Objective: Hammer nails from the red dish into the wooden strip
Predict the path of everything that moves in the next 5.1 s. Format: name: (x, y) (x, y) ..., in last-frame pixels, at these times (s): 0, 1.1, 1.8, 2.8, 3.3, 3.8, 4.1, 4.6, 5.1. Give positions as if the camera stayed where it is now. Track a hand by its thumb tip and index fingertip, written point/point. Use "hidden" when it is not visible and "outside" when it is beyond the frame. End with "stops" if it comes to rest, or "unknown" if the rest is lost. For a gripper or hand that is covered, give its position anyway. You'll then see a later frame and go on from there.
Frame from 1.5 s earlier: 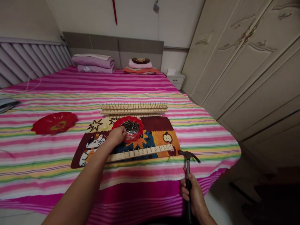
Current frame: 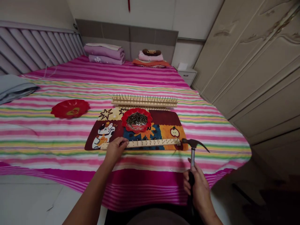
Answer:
claw hammer: (192, 166) (195, 164) (193, 169) (193, 171) (193, 171) (192, 172) (170, 160) (147, 155) (193, 164)
small metal nail: hidden hidden hidden (128, 143) (132, 142) stops
left hand: (127, 142)/(128, 143) (125, 139)/(126, 137) (134, 125)/(134, 127) (127, 145)/(127, 142) (131, 145)/(132, 143) (133, 145)/(132, 145) (133, 145)/(134, 145) (132, 146)/(133, 147) (128, 141)/(127, 141)
right hand: (190, 165)/(186, 158) (192, 159)/(191, 156) (192, 165)/(190, 164) (193, 165)/(189, 162) (192, 165)/(189, 162) (192, 166)/(188, 162) (173, 165)/(168, 156) (149, 158)/(143, 150) (191, 160)/(189, 157)

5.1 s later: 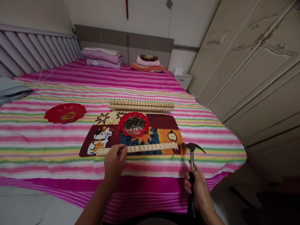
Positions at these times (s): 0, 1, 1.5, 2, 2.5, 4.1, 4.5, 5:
claw hammer: (192, 169) (191, 174) (191, 175) (191, 175) (192, 172) (181, 190) (183, 185) (182, 182)
wooden strip partly studded with nails: (138, 148) (138, 148) (138, 148) (138, 148) (138, 148) (145, 146) (158, 145) (158, 144)
small metal nail: hidden (123, 129) (125, 148) (126, 148) (126, 150) hidden hidden hidden
left hand: (126, 146)/(125, 146) (124, 129)/(122, 129) (126, 149)/(125, 150) (125, 149)/(125, 150) (125, 151)/(125, 153) (128, 150)/(129, 146) (137, 147)/(138, 142) (131, 128)/(131, 129)
right hand: (189, 165)/(188, 162) (191, 169)/(187, 166) (190, 169)/(187, 166) (190, 169)/(187, 166) (191, 169)/(188, 164) (185, 195)/(177, 187) (186, 188)/(181, 184) (186, 186)/(180, 184)

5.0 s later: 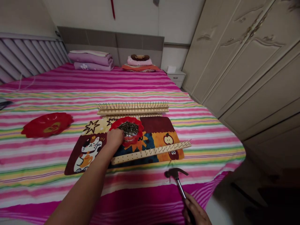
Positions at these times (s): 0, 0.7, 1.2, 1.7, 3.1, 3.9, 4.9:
small metal nail: hidden (126, 147) (135, 151) (137, 152) hidden hidden hidden
small metal nail: hidden hidden hidden hidden hidden (126, 141) (119, 162)
left hand: (123, 136)/(123, 136) (123, 151)/(125, 147) (136, 151)/(135, 149) (137, 152)/(137, 150) (118, 139)/(119, 138) (126, 145)/(125, 140) (119, 163)/(118, 164)

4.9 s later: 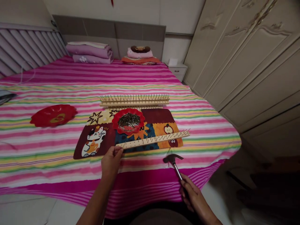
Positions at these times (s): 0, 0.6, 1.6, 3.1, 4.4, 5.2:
claw hammer: (180, 177) (180, 177) (180, 177) (163, 159) (178, 176) (178, 177)
small metal nail: (122, 148) (126, 144) (135, 141) (140, 143) hidden hidden
left hand: (123, 149)/(121, 150) (124, 144)/(123, 147) (136, 139)/(133, 141) (139, 144)/(140, 145) (121, 126)/(122, 128) (121, 125)/(121, 127)
right hand: (181, 179)/(177, 173) (181, 179)/(178, 173) (181, 179)/(178, 174) (167, 166)/(161, 157) (180, 180)/(175, 175) (181, 179)/(175, 174)

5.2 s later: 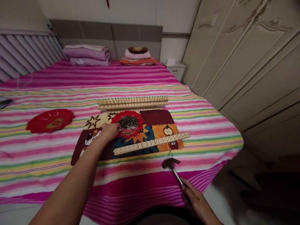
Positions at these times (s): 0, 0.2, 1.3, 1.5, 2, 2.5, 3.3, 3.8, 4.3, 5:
claw hammer: (179, 181) (179, 181) (180, 183) (180, 182) (180, 184) (147, 152) (180, 183) (178, 181) stops
small metal nail: hidden (122, 128) (131, 144) (132, 143) (133, 145) (133, 145) hidden hidden hidden hidden
left hand: (120, 129)/(119, 131) (120, 129)/(121, 129) (133, 144)/(130, 144) (133, 143)/(132, 143) (133, 145)/(133, 146) (132, 146)/(133, 147) (126, 141)/(127, 140) (129, 128)/(132, 129) (133, 128)/(131, 127) (132, 128)/(130, 129)
right hand: (182, 184)/(176, 178) (183, 184)/(176, 177) (181, 184)/(175, 178) (181, 184)/(176, 178) (181, 187)/(175, 179) (151, 157)/(145, 147) (184, 190)/(178, 181) (182, 186)/(175, 180) stops

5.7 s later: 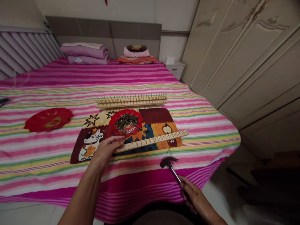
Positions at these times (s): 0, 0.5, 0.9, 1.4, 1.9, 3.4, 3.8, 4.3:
claw hammer: (178, 179) (178, 179) (179, 179) (179, 179) (166, 169) (177, 177) stops
small metal nail: (125, 139) (126, 143) (131, 144) (132, 144) (133, 146) hidden hidden hidden
small metal nail: hidden hidden hidden hidden hidden hidden (127, 127) (121, 132)
left hand: (124, 142)/(124, 138) (126, 143)/(124, 142) (132, 144)/(129, 144) (132, 145)/(131, 144) (133, 146)/(134, 146) (127, 130)/(128, 132) (128, 129)/(127, 128) (120, 134)/(120, 130)
right hand: (180, 181)/(175, 175) (180, 182)/(175, 176) (181, 182)/(175, 176) (181, 182)/(176, 175) (169, 176)/(163, 166) (181, 179)/(175, 175) stops

